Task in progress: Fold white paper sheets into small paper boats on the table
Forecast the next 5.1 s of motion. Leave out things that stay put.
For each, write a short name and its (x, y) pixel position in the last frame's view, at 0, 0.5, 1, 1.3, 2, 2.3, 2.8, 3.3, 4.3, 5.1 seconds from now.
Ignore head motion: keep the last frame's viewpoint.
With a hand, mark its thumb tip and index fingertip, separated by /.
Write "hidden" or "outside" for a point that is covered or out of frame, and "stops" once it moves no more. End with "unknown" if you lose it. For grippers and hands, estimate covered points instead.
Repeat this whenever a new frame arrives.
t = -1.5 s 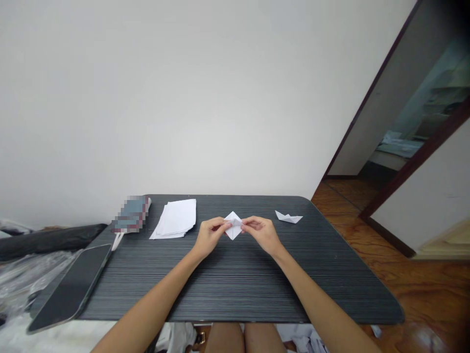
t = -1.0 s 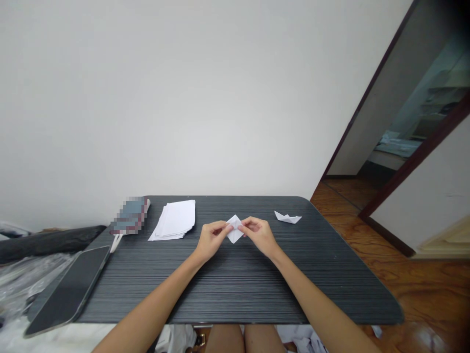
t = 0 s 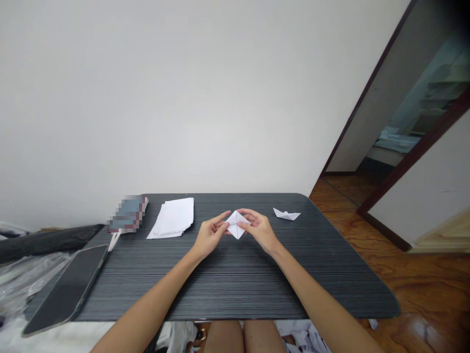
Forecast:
left hand: (230, 224)/(231, 211) (230, 227)/(235, 217) (232, 227)/(236, 217) (230, 225)/(234, 217) (231, 229)/(234, 219) (234, 227)/(236, 224) (231, 225)/(229, 222) (229, 224)/(231, 220) (231, 225)/(234, 233) (231, 227)/(235, 224)
right hand: (239, 224)/(237, 210) (239, 224)/(236, 220) (238, 224)/(237, 220) (238, 226)/(237, 220) (239, 224)/(244, 224) (240, 225)/(247, 212) (237, 227)/(237, 219) (240, 227)/(234, 225) (240, 227)/(231, 220) (244, 225)/(237, 222)

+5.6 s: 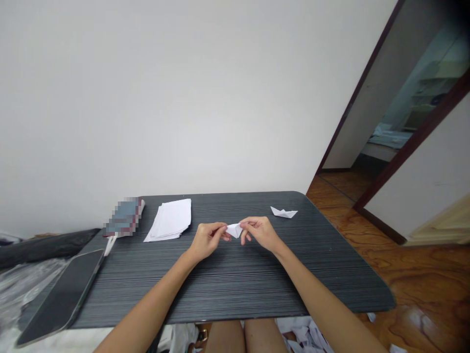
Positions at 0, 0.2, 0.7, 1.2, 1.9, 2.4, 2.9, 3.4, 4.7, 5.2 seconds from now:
left hand: (228, 230)/(232, 231) (231, 232)/(233, 238) (231, 233)/(237, 232) (231, 231)/(231, 237) (233, 232)/(238, 223) (231, 230)/(234, 221) stops
right hand: (240, 224)/(236, 229) (237, 227)/(233, 230) (236, 226)/(232, 230) (234, 229)/(230, 230) (234, 227)/(237, 221) (235, 229)/(228, 219) (236, 227)/(226, 220) (233, 227)/(230, 224) (233, 226)/(229, 227) (233, 228)/(227, 232)

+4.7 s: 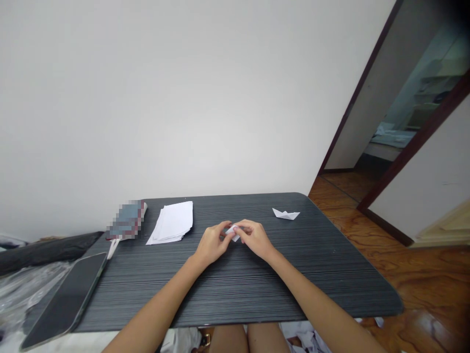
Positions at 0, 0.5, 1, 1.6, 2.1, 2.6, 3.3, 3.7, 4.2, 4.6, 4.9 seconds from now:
left hand: (235, 234)/(235, 226) (232, 236)/(234, 226) (233, 236)/(236, 224) (231, 231)/(234, 226) (226, 228)/(232, 228) (231, 233)/(236, 234) (232, 236)/(237, 236) (232, 235)/(236, 234) (232, 237)/(237, 234) (231, 241)/(236, 237) (232, 246)/(235, 239)
right hand: (235, 229)/(231, 229) (235, 231)/(229, 235) (234, 231)/(229, 235) (236, 230)/(231, 234) (235, 232)/(230, 227) (235, 235)/(235, 235) (238, 235)/(236, 233) (237, 240)/(236, 235) (240, 240)/(240, 241) (240, 240)/(241, 245) (239, 242)/(235, 244)

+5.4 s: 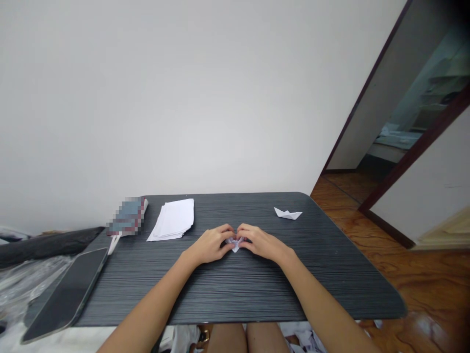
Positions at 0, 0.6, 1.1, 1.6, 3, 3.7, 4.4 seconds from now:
white paper folded into a boat: (236, 243) (234, 232) (234, 225) (234, 225) (238, 229) stops
left hand: (235, 244)/(238, 242) (233, 240)/(234, 234) (232, 228)/(232, 223) (232, 228)/(231, 218) (229, 231)/(229, 231) (231, 231)/(235, 245) (231, 228)/(235, 231)
right hand: (240, 243)/(236, 244) (241, 233)/(239, 235) (241, 228)/(247, 229) (237, 230)/(240, 216) (242, 234)/(242, 239) (241, 234)/(244, 247) (242, 232)/(233, 225)

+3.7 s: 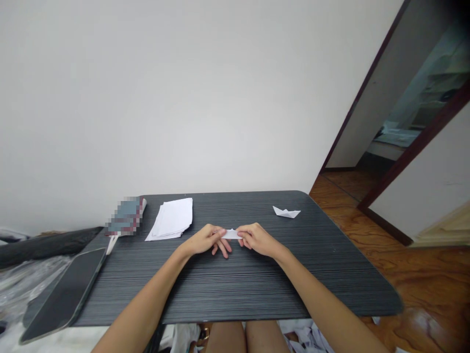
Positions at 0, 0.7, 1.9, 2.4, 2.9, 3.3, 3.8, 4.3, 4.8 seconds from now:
white paper folded into a boat: (232, 234) (233, 232) (291, 227) stops
white paper sheet: (173, 217) (173, 217) (171, 219) (172, 218) (223, 227) (230, 243) (229, 237) (231, 250) (239, 258)
left hand: (229, 230)/(233, 244) (228, 227)/(233, 230) (189, 228)/(193, 221) (182, 220)/(185, 220) (213, 229)/(216, 230) (220, 241)/(220, 244) (214, 221)/(214, 224) (225, 227)/(226, 228) (242, 236)/(242, 236)
right hand: (239, 233)/(241, 246) (240, 231)/(231, 224) (267, 224)/(263, 217) (267, 215)/(264, 213) (238, 230)/(234, 213) (236, 240)/(232, 210) (242, 221)/(241, 217) (234, 229)/(237, 229) (236, 227)/(236, 226)

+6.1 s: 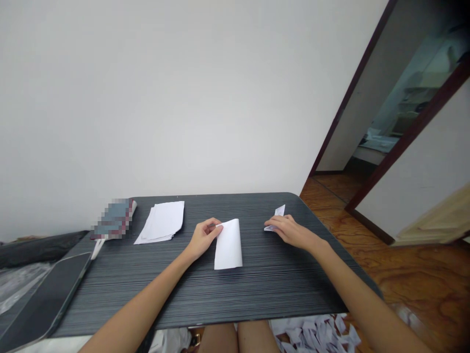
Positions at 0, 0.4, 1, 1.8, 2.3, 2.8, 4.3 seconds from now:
white paper sheet: (228, 244) (229, 245) (229, 227) (233, 223) (234, 225) (231, 227) (219, 218)
left hand: (223, 227)/(222, 229) (224, 227)/(223, 230) (220, 215)/(220, 216) (224, 210)/(225, 207) (224, 211)/(225, 210) (221, 209)/(221, 210) (208, 207)/(211, 210)
right hand: (274, 228)/(265, 227) (273, 229)/(266, 230) (270, 217)/(258, 211) (236, 209)/(234, 211) (236, 211)/(234, 210) (239, 209)/(236, 213) (244, 210)/(241, 216)

